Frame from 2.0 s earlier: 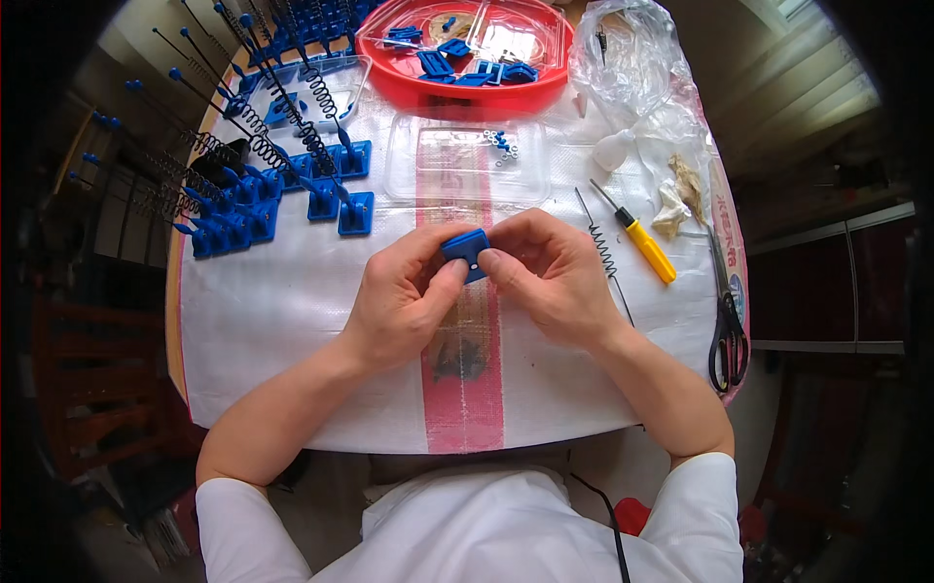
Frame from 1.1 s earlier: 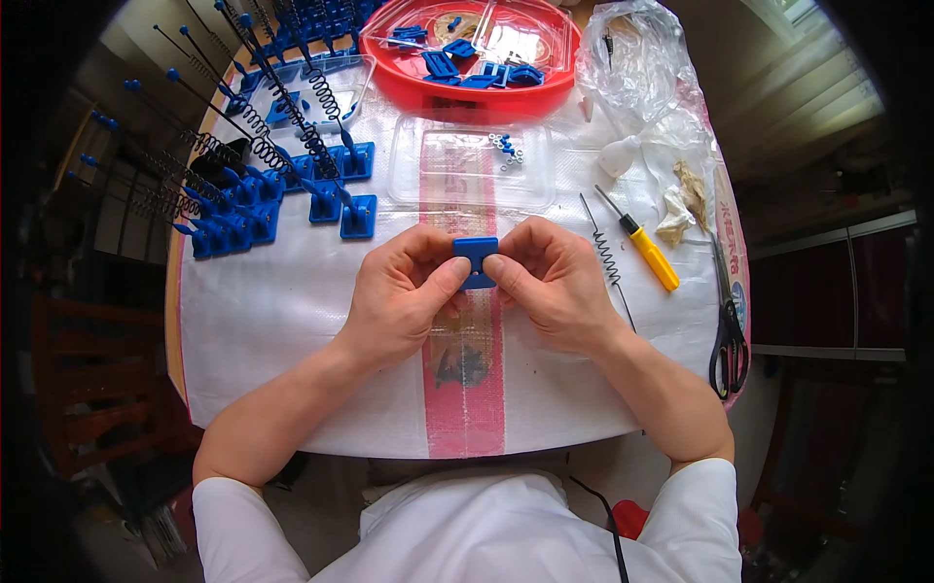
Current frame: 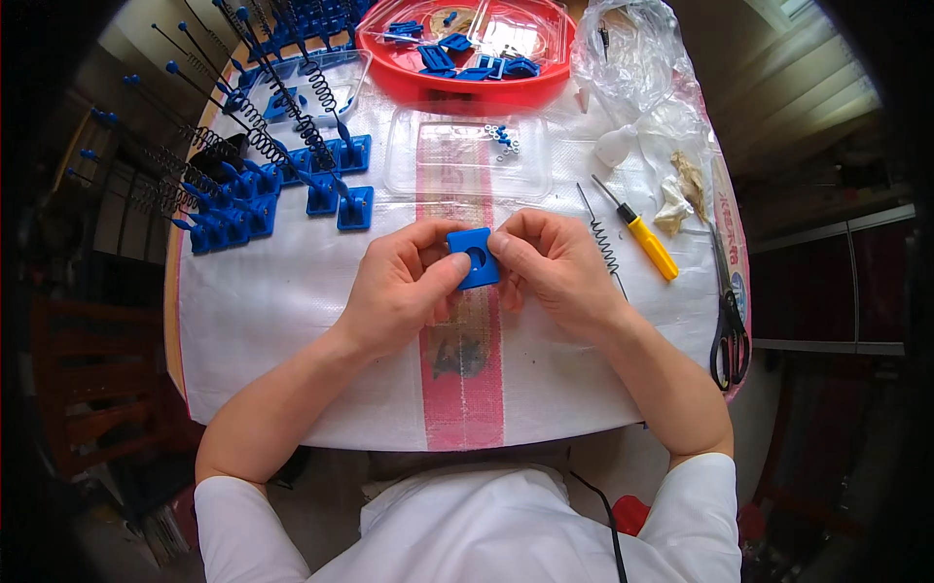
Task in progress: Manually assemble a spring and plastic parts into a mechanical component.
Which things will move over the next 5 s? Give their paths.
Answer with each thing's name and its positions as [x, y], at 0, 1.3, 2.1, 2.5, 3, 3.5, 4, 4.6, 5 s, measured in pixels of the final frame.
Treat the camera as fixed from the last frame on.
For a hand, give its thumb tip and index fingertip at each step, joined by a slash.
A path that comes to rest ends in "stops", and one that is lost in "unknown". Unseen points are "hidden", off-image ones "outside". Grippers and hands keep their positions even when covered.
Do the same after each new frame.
left hand: [463, 254]/[476, 237] [469, 266]/[481, 238] [461, 266]/[478, 235] [463, 273]/[480, 241] [458, 269]/[479, 240] [462, 261]/[488, 245] stops
right hand: [492, 241]/[493, 254] [487, 263]/[487, 252] [489, 258]/[489, 250] [488, 255]/[489, 253] [490, 259]/[490, 257] [489, 258]/[492, 251] [487, 262]/[489, 254] [488, 261]/[489, 253] [489, 252]/[490, 250]

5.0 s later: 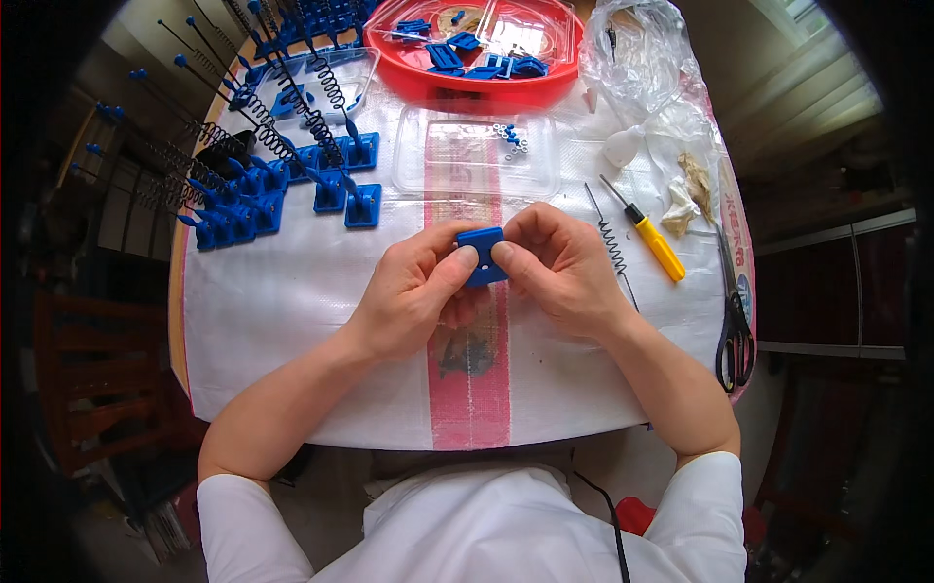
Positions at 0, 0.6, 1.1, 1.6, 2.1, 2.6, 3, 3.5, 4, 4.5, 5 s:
blue plastic base bracket: [482, 255] [452, 221] [472, 230] [475, 246] [457, 244] [458, 243] [457, 241] [461, 237] [461, 238] [465, 229] [469, 226]
left hand: [470, 253]/[492, 234] [442, 221]/[467, 193] [453, 227]/[486, 201] [468, 274]/[494, 216] [428, 258]/[471, 194] [434, 246]/[475, 198] [451, 256]/[465, 190] [459, 251]/[465, 183] [451, 243]/[461, 180] outside [448, 18]/[438, 6]
right hand: [498, 250]/[499, 248] [547, 177]/[547, 159] [530, 36]/[538, 31] [512, 38]/[522, 37] [494, 30]/[499, 19] [491, 250]/[483, 235] [489, 257]/[486, 240] [490, 248]/[478, 221] [492, 250]/[476, 227] [502, 242]/[485, 219] [503, 247]/[488, 222]

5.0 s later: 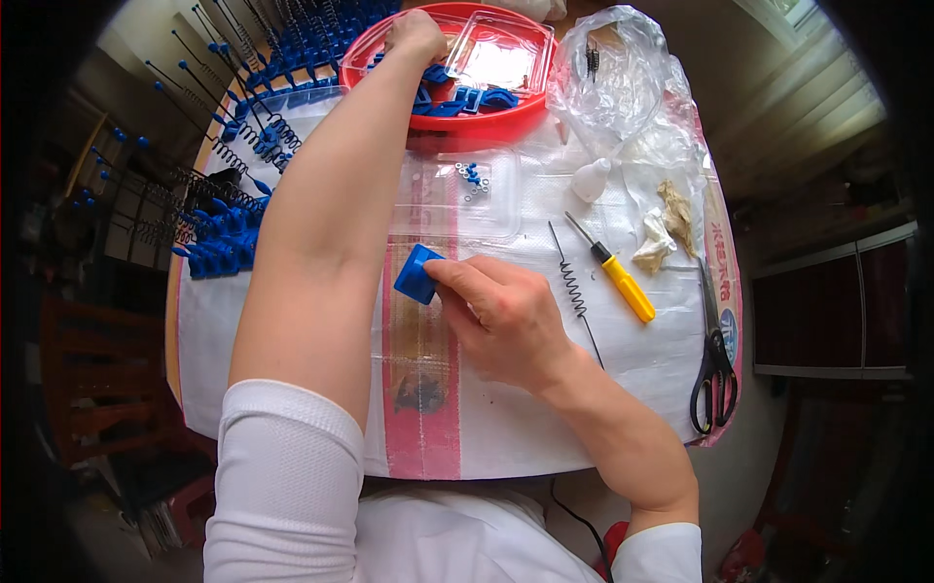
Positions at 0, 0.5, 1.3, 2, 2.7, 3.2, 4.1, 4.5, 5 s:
blue plastic base bracket: [419, 274] [414, 271] [410, 289] [418, 283] [420, 280] [415, 288] stops
left hand: [429, 47]/[420, 34] [418, 16]/[407, 15] [393, 266]/[396, 253] [387, 287]/[396, 275] [396, 278]/[408, 264] [401, 291]/[403, 277] [388, 292]/[398, 278] [390, 288]/[405, 276] [392, 295]/[407, 279]
right hand: [454, 293]/[435, 271] [448, 290]/[435, 268] [430, 301]/[431, 285] [430, 312]/[435, 304] [433, 299]/[439, 290] [432, 305]/[436, 296] [430, 309]/[431, 297] stops

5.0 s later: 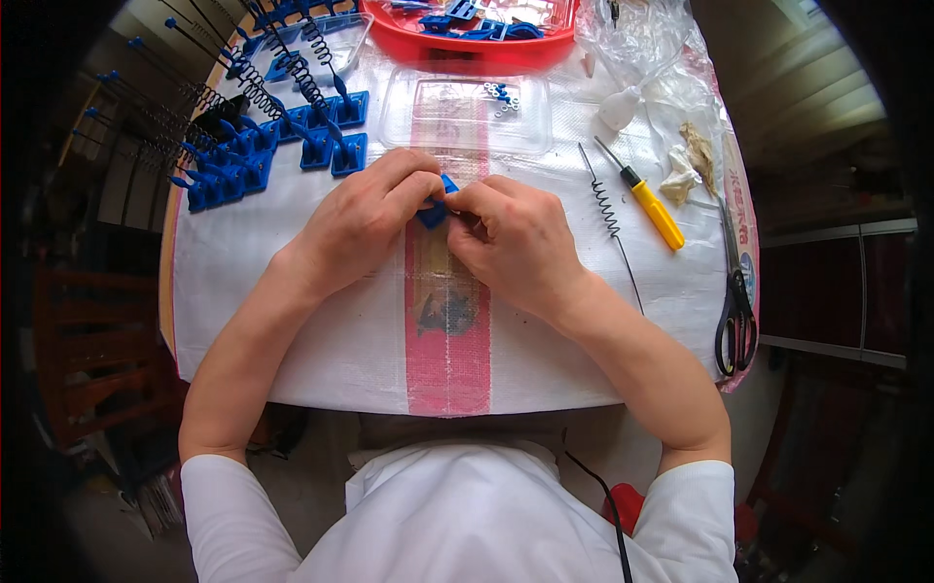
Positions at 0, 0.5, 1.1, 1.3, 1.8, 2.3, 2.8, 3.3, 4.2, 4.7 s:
blue plastic base bracket: [438, 201] [440, 201] [441, 204] [442, 205] [446, 204] [446, 205] [443, 181] [442, 184] [439, 200] [444, 195]
blue plastic lever arm: [430, 206] [432, 200] [433, 200] [433, 199] [434, 205] [436, 201] [430, 202] [438, 216] [431, 169] [433, 184]
left hand: [417, 208]/[435, 188] [422, 203]/[434, 188] [422, 204]/[438, 190] [423, 204]/[439, 189] [423, 209]/[433, 193] [420, 209]/[439, 181] [425, 201]/[433, 158] [425, 204]/[436, 157] [428, 189]/[438, 156] [433, 197]/[442, 176]
right hand: [459, 220]/[454, 205] [460, 225]/[461, 211] [468, 216]/[475, 203] [460, 215]/[470, 203] [465, 223]/[482, 216] [464, 218]/[481, 212] [464, 203]/[477, 195] [467, 200]/[477, 193] [462, 209]/[467, 195] [463, 210]/[474, 207]

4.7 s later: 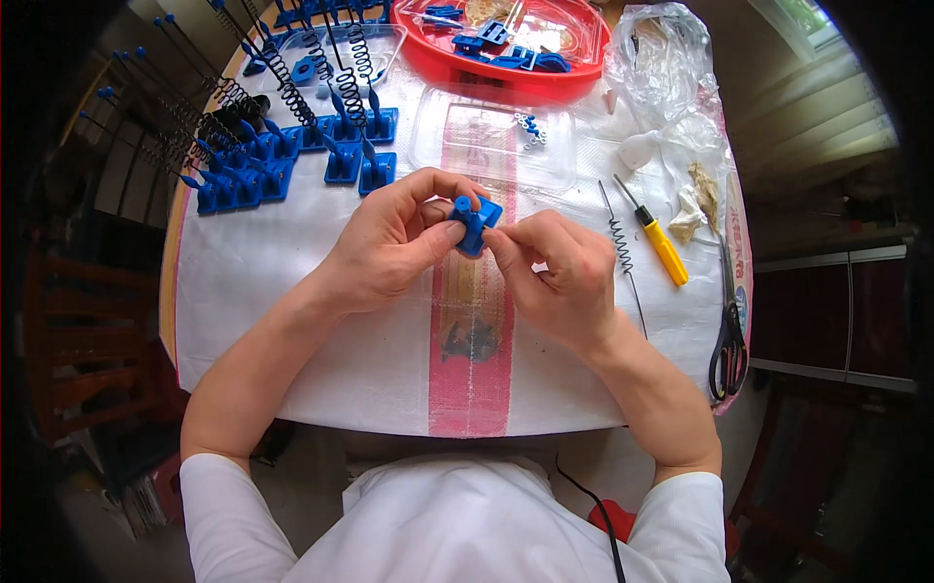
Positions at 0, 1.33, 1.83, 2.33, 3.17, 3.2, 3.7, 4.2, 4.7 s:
blue plastic base bracket: [477, 226] [478, 233] [481, 224] [482, 221] [474, 254] [473, 255] [469, 258] [476, 241] [484, 212]
blue plastic lever arm: [467, 214] [461, 226] [473, 231] [475, 227] [467, 268] [465, 269] [461, 275] [468, 257] [478, 229]
left hand: [467, 228]/[477, 207] [469, 234]/[485, 205] [473, 236]/[484, 188] [474, 232]/[486, 189] [472, 138]/[492, 112] [483, 123]/[501, 101] [505, 117]/[508, 109] [504, 114]/[499, 105] [468, 182]/[475, 177]
right hand: [494, 242]/[505, 240] [491, 242]/[505, 242] [500, 238]/[509, 233] [499, 236]/[487, 202] [496, 271]/[485, 244] [494, 272]/[483, 244] [491, 277]/[482, 250] [499, 258]/[490, 231] [501, 235]/[504, 207]

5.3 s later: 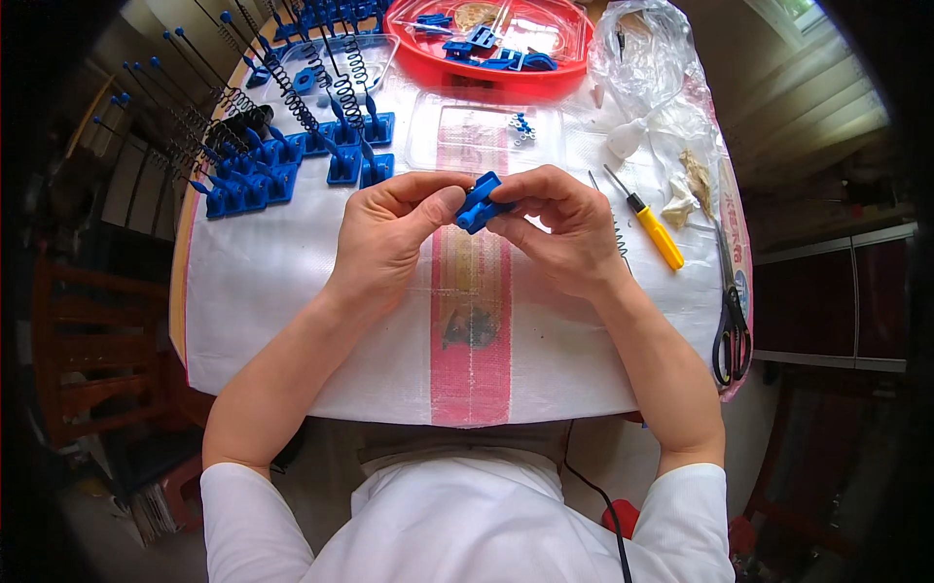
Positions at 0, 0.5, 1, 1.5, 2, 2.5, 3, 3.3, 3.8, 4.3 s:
blue plastic base bracket: [482, 201] [478, 187] [453, 176] [481, 200] [487, 201] [495, 204] [493, 211] [465, 198] [467, 198] [475, 200]
blue plastic lever arm: [471, 216] [469, 197] [430, 165] [465, 199] [471, 220] [478, 230] [478, 215] [444, 179] [442, 175] [452, 179]
small brass screw: hidden hidden [454, 186] hidden hidden hidden hidden [465, 203] [465, 201] [475, 200]
yellow-handled screwdriver: [649, 222] [649, 222] [649, 222] [649, 222] [649, 222] [649, 222] [649, 222] [649, 222] [671, 220] [569, 265]
left hand: [461, 194]/[473, 180] [459, 197]/[462, 173] [425, 171]/[438, 154] [459, 201]/[468, 178] [464, 218]/[473, 186] [472, 225]/[481, 191] [472, 216]/[481, 190] [438, 185]/[450, 180] [435, 189]/[451, 186] [444, 189]/[454, 187]
right hand: [495, 222]/[495, 193] [489, 213]/[495, 187] [540, 188]/[552, 175] [499, 232]/[505, 204] [496, 232]/[507, 207] [506, 228]/[512, 202] [497, 240]/[507, 197] [625, 233]/[646, 216] [678, 239]/[693, 225] [584, 293]/[604, 271]

